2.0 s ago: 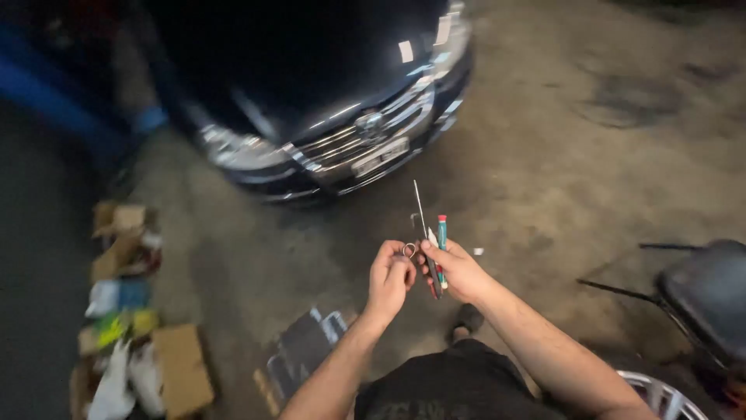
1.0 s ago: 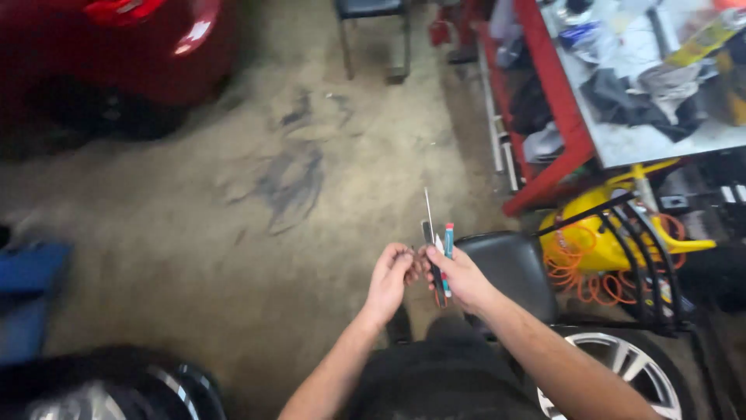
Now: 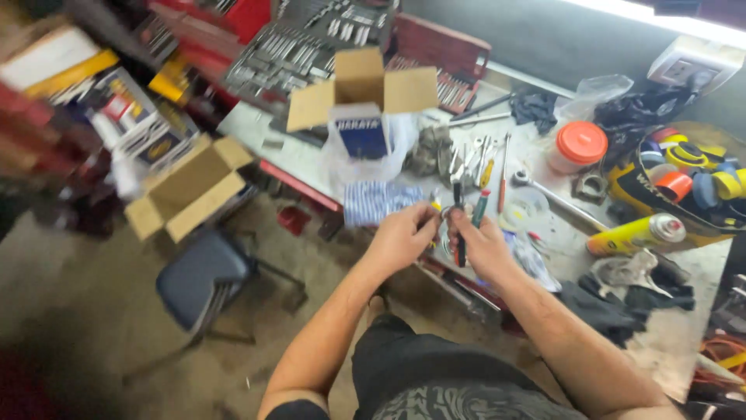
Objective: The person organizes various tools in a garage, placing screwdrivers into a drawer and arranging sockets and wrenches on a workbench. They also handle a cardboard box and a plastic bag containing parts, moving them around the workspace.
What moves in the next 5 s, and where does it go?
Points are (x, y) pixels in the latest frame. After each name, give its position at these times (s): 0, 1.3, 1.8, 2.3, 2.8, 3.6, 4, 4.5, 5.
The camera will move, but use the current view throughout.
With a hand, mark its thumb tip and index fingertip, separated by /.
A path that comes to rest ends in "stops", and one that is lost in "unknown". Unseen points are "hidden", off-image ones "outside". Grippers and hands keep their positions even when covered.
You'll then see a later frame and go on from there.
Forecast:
orange-handled screwdriver: (455, 228) (434, 128) (380, 164) (393, 246) (428, 271) (410, 278) (397, 280) (333, 294) (353, 265)
small teal screwdriver with red cap: (480, 211) (462, 111) (396, 143) (416, 231) (450, 253) (430, 248) (413, 255) (419, 242) (397, 245)
small white tube with green label: hidden (441, 60) (357, 97) hidden hidden (393, 257) (384, 262) (389, 247) (371, 250)
flat black hand tool: (459, 228) (434, 110) (328, 163) (401, 254) (394, 261) (381, 273) hidden hidden hidden
red workbench drawer: (457, 278) hidden hidden (404, 251) (395, 250) (364, 264) stops
left hand: (437, 222)/(436, 220) (435, 62)/(430, 74) (316, 137)/(320, 140) (373, 236)/(380, 238) (365, 237)/(372, 241) (377, 253)/(375, 254) (391, 253)/(404, 248) (333, 268)/(335, 278) (367, 239)/(378, 242)
right hand: (456, 209)/(454, 227) (437, 114)/(428, 118) (373, 143)/(368, 155) (393, 224)/(383, 243) (427, 251)/(422, 268) (407, 257)/(399, 257) (394, 277)/(390, 272) (400, 256)/(391, 246) (391, 255)/(382, 257)

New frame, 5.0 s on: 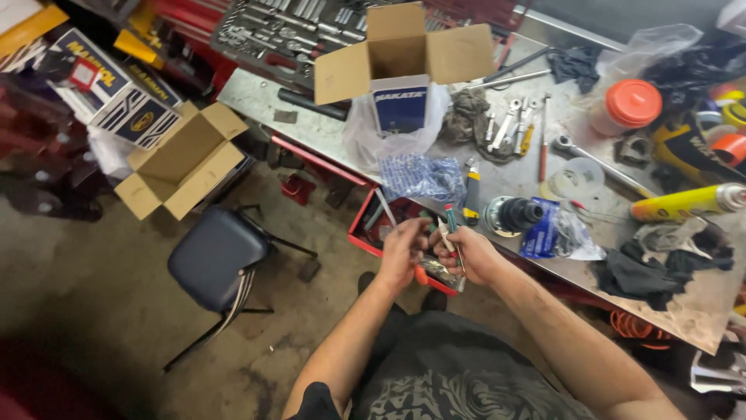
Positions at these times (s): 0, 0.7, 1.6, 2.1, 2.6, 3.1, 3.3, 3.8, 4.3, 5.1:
orange-handled screwdriver: (404, 247) (270, 178) (301, 213) (282, 203) (273, 196) (263, 173) (261, 172) (252, 171) (216, 145) (199, 125)
small teal screwdriver with red cap: (452, 224) (282, 161) hidden hidden hidden hidden hidden (246, 150) (236, 147) (202, 120)
small white tube with green label: (446, 239) (269, 170) (303, 170) (280, 184) (280, 184) (280, 184) (280, 184) (280, 184) (280, 184) hidden
red workbench drawer: (318, 162) (307, 159) (273, 168) stops
clear-lidded precision screwdriver case: hidden hidden (331, 179) (328, 184) (319, 178) (285, 143) (281, 138) (272, 134) (271, 127) (285, 147)
left hand: (419, 219)/(428, 220) (277, 153)/(280, 154) (302, 189)/(306, 196) (291, 177)/(292, 185) (287, 175)/(289, 182) (277, 141)/(284, 148) (275, 138)/(284, 145) (257, 142)/(266, 150) (256, 160)/(236, 106) (202, 127)/(206, 127)
right hand: (447, 235)/(435, 237) (316, 188)/(310, 192) (327, 193)/(334, 189) (334, 190)/(336, 185) (323, 204)/(326, 164) (277, 172)/(282, 125) (278, 168)/(268, 124) (281, 141)/(295, 132) (287, 151)/(306, 127) (303, 160)/(305, 143)

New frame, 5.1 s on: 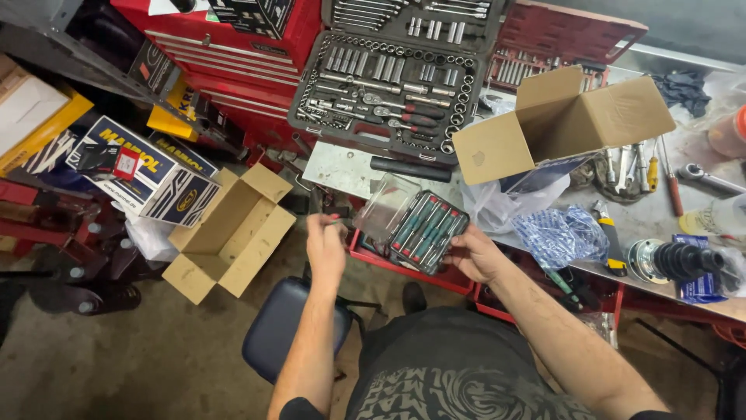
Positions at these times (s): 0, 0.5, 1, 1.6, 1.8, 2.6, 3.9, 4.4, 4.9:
orange-handled screwdriver: (330, 224) (412, 243) (411, 254) (401, 259) (359, 230) (386, 247) (416, 271) (504, 202) outside
small teal screwdriver with red cap: (332, 218) (446, 237) (449, 244) hidden hidden hidden hidden hidden hidden
clear-lidded precision screwdriver case: (428, 232) (430, 232) (432, 232) (431, 229) (430, 230) (423, 230) (444, 252) stops
left hand: (337, 227)/(334, 224) (445, 258)/(440, 259) (442, 269)/(442, 266) (438, 264)/(442, 248) (374, 230)/(350, 214) (433, 241)/(398, 204) (419, 243)/(431, 246) (509, 207)/(517, 201) (658, 36)/(678, 1)
right hand: (451, 243)/(445, 223) (451, 242)/(443, 226) (456, 241)/(446, 226) (455, 234)/(446, 216) (460, 233)/(451, 215) (433, 234)/(425, 222) (438, 290)/(440, 277) (496, 236)/(487, 229) (643, 150)/(619, 140)

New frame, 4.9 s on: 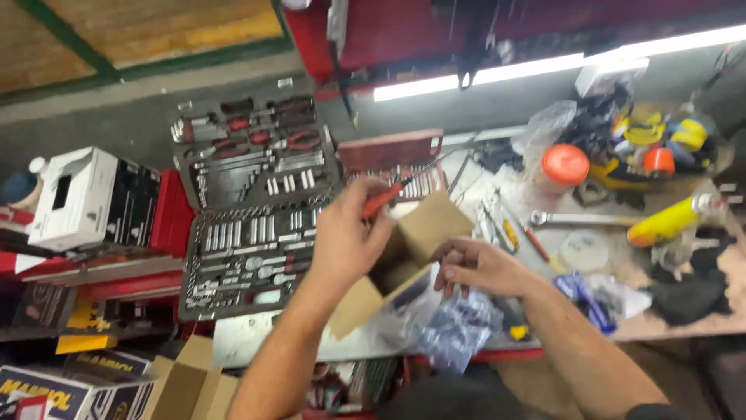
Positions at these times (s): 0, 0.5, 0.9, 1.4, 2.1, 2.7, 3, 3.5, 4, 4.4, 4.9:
orange-handled screwdriver: (394, 191) outside outside outside outside hidden hidden hidden hidden hidden hidden
open blue Nakata cardboard box: (399, 264) (399, 264) (399, 264) (399, 264) (399, 264) (401, 262) (387, 265) (325, 279) (369, 274) (374, 275) (371, 336)
translucent white plastic bag: (410, 309) (410, 309) (410, 309) (410, 309) (410, 309) (398, 323) (388, 322) (372, 320) (390, 326) (383, 330) (319, 279)
left hand: (386, 214)/(383, 189) outside outside outside (420, 53)/(406, 40) (401, 336)/(355, 258) (380, 311)/(338, 248) (320, 327)/(267, 278) (374, 328)/(320, 272) (335, 302)/(320, 305) (298, 362)/(300, 335)
right hand: (444, 273)/(434, 261) (493, 238)/(480, 234) (501, 219)/(489, 216) (491, 190)/(480, 183) (500, 201)/(489, 196) (439, 252)/(447, 243) (433, 271)/(430, 268) (407, 292)/(419, 281) (433, 277)/(435, 272) (419, 258)/(413, 261) (395, 354)/(387, 341)

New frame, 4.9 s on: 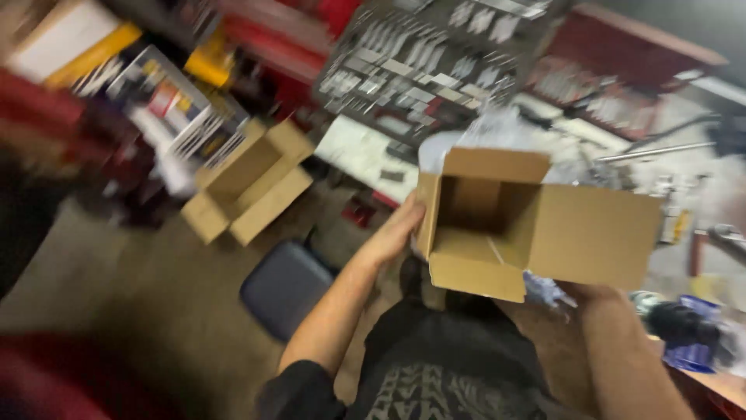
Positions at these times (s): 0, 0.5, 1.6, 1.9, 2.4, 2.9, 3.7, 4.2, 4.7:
open blue Nakata cardboard box: (490, 224) (268, 297) (251, 304) stops
translucent white plastic bag: (478, 142) (244, 218) (282, 318) stops
blue patterned plastic parts bag: (548, 292) (548, 292) (548, 292) (548, 292) (547, 264) (534, 261) (531, 270) (530, 284) (560, 322)
left hand: (433, 200)/(431, 181) (210, 331)/(207, 303) (230, 348)/(220, 354) (303, 293)/(286, 275) (534, 267)/(491, 233) (504, 255)/(504, 227) (546, 269)/(521, 255) (533, 272)/(523, 257) (555, 311)/(554, 288)
right hand: (479, 252)/(474, 237) (418, 302)/(413, 290) (342, 271)/(350, 271) (399, 258)/(400, 250) (567, 306)/(577, 296) (530, 291)/(560, 243) (518, 288)/(550, 246) (530, 290)/(561, 246) (567, 320)/(564, 307)

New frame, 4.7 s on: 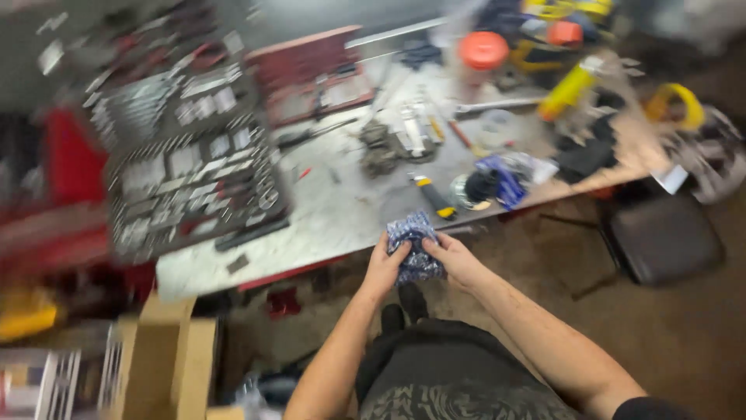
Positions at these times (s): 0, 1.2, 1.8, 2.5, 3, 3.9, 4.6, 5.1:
blue patterned plastic parts bag: (414, 246) outside (708, 232) (709, 224) stops
black rubber CV boot with metal flange: (478, 189) (478, 189) (478, 189) (478, 189) (478, 189) (483, 168) (608, 201) (705, 244)
round shiny metal cap: hidden hidden hidden hidden hidden (472, 183) (472, 179) (662, 216)
left hand: (411, 242)/(402, 227) outside (711, 227)/(695, 219) (672, 233)/(658, 226) (626, 233)/(611, 227) (448, 216)/(439, 213) (476, 198)/(460, 160) (653, 238)/(657, 197)
right hand: (420, 240)/(417, 233) outside (718, 231)/(713, 240) (717, 266)/(707, 268) (633, 215)/(619, 208) (481, 167)/(486, 149) (618, 200)/(639, 187) (717, 245)/(737, 240)

